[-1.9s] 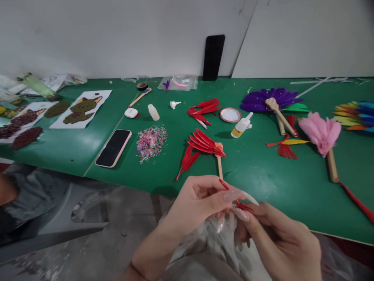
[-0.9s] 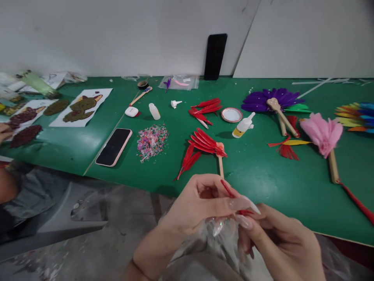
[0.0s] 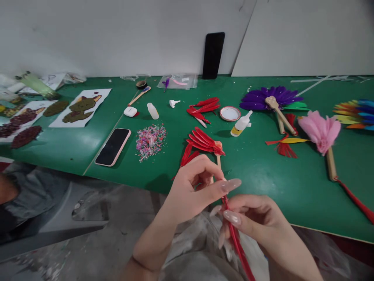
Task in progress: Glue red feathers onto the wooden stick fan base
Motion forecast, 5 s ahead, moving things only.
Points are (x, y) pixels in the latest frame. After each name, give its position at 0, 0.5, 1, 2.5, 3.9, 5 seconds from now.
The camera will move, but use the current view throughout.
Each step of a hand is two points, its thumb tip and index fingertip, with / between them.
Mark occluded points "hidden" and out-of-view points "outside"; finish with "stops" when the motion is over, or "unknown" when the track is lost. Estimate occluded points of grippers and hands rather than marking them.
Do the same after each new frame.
single red feather: (237, 244) (226, 244) (225, 252) (223, 251) (230, 215) (240, 241)
left hand: (238, 183)/(224, 190) (241, 189)/(228, 200) (243, 195)/(228, 208) (238, 197)/(227, 209) (229, 186)/(224, 199) (229, 180)/(215, 206)
right hand: (226, 216)/(219, 212) (223, 215)/(215, 226) (218, 227)/(214, 250) (217, 224)/(213, 235) (228, 206)/(221, 215) (229, 205)/(226, 218)

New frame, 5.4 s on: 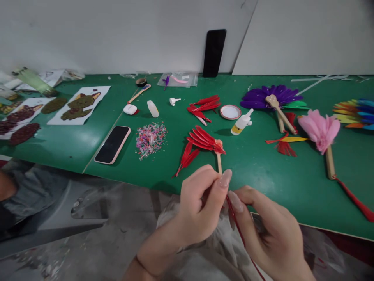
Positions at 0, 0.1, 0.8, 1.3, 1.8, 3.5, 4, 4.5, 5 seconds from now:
single red feather: (240, 233) (239, 232) (236, 230) (233, 237) (241, 237) (231, 238) (234, 225) (200, 168) (222, 149)
left hand: (228, 176)/(222, 204) (228, 177)/(222, 204) (217, 176)/(216, 201) (226, 177)/(215, 200) (220, 173)/(214, 200) (203, 170)/(200, 198) (180, 170)/(193, 188) (166, 141)/(174, 154) (203, 128)/(203, 123)
right hand: (230, 200)/(231, 215) (231, 200)/(230, 214) (231, 198)/(225, 208) (225, 205)/(226, 217) (228, 202)/(233, 218) (258, 198)/(258, 220) (182, 140)/(186, 143) (183, 124)/(178, 153) (207, 137)/(208, 149)

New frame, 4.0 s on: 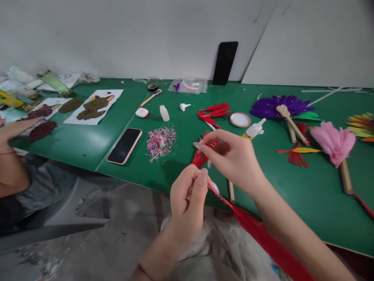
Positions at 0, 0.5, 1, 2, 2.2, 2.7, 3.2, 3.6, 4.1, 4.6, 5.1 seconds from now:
single red feather: (257, 232) (216, 173) (236, 156) (239, 157) (238, 157) (234, 158) (234, 160) (238, 161) (242, 159) (248, 160) (246, 160)
left hand: (200, 175)/(211, 193) (183, 145)/(189, 158) (216, 134)/(216, 129) (215, 135)/(221, 138) (220, 138)/(221, 140) (214, 136)/(217, 142) (220, 139)/(218, 143) (220, 144)/(221, 144) (221, 146)/(216, 149) (223, 153)/(217, 152) (219, 150)/(213, 154)
right hand: (199, 145)/(202, 148) (200, 130)/(192, 157) (222, 143)/(221, 155) (225, 142)/(222, 154) (226, 142)/(220, 153) (224, 144)/(216, 156) (221, 147)/(221, 156) (224, 146)/(221, 160) (226, 147)/(225, 163) (232, 150)/(229, 164) (233, 151)/(228, 163)

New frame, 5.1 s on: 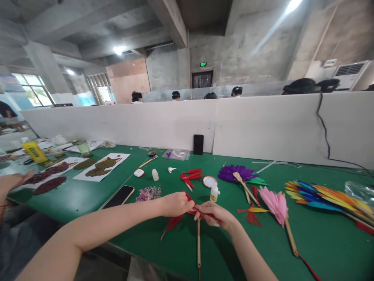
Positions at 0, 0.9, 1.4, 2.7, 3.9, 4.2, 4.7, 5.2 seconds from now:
single red feather: (208, 215) (213, 212) (211, 201) (202, 205) (197, 201) (196, 199) (198, 201) (200, 200)
left hand: (190, 206)/(186, 210) (194, 202)/(192, 206) (179, 179)/(181, 186) (196, 189)/(193, 197) (189, 188)/(188, 196) (186, 183)/(184, 193) (189, 182)/(190, 187) (189, 184)/(190, 186)
right hand: (197, 206)/(196, 218) (200, 200)/(201, 212) (205, 194)/(203, 204) (198, 201)/(196, 204) (196, 201)/(191, 203) (194, 200)/(190, 204) (197, 201)/(194, 203) (198, 201)/(195, 202)

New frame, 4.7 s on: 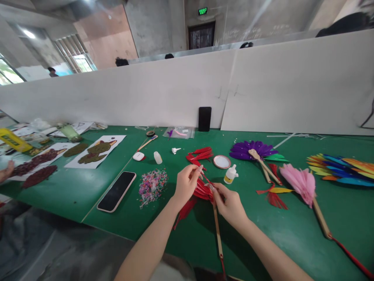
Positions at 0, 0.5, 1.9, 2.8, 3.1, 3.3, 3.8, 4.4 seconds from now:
left hand: (202, 168)/(202, 173) (202, 170)/(203, 172) (201, 170)/(202, 173) (198, 169)/(199, 175) (194, 171)/(196, 174) (188, 165)/(189, 171) (201, 170)/(199, 179) (197, 165)/(195, 168)

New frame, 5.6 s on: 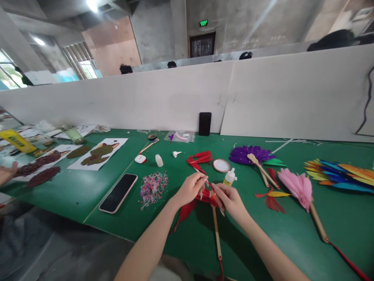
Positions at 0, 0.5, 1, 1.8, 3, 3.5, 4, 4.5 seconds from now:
single red feather: (217, 192) (219, 192) (218, 192) (219, 188) (230, 186) (227, 180) (221, 174) (225, 179)
left hand: (206, 178)/(208, 184) (207, 178)/(207, 181) (205, 178)/(206, 182) (203, 179)/(206, 171) (208, 179)/(206, 186) (214, 190)/(206, 194) (210, 184)/(201, 188) (215, 192)/(205, 193)
right hand: (212, 185)/(212, 196) (214, 184)/(212, 194) (213, 185)/(212, 195) (215, 184)/(214, 194) (216, 183)/(214, 192) (216, 184)/(216, 189) (241, 173)/(233, 176) (217, 183)/(211, 184)

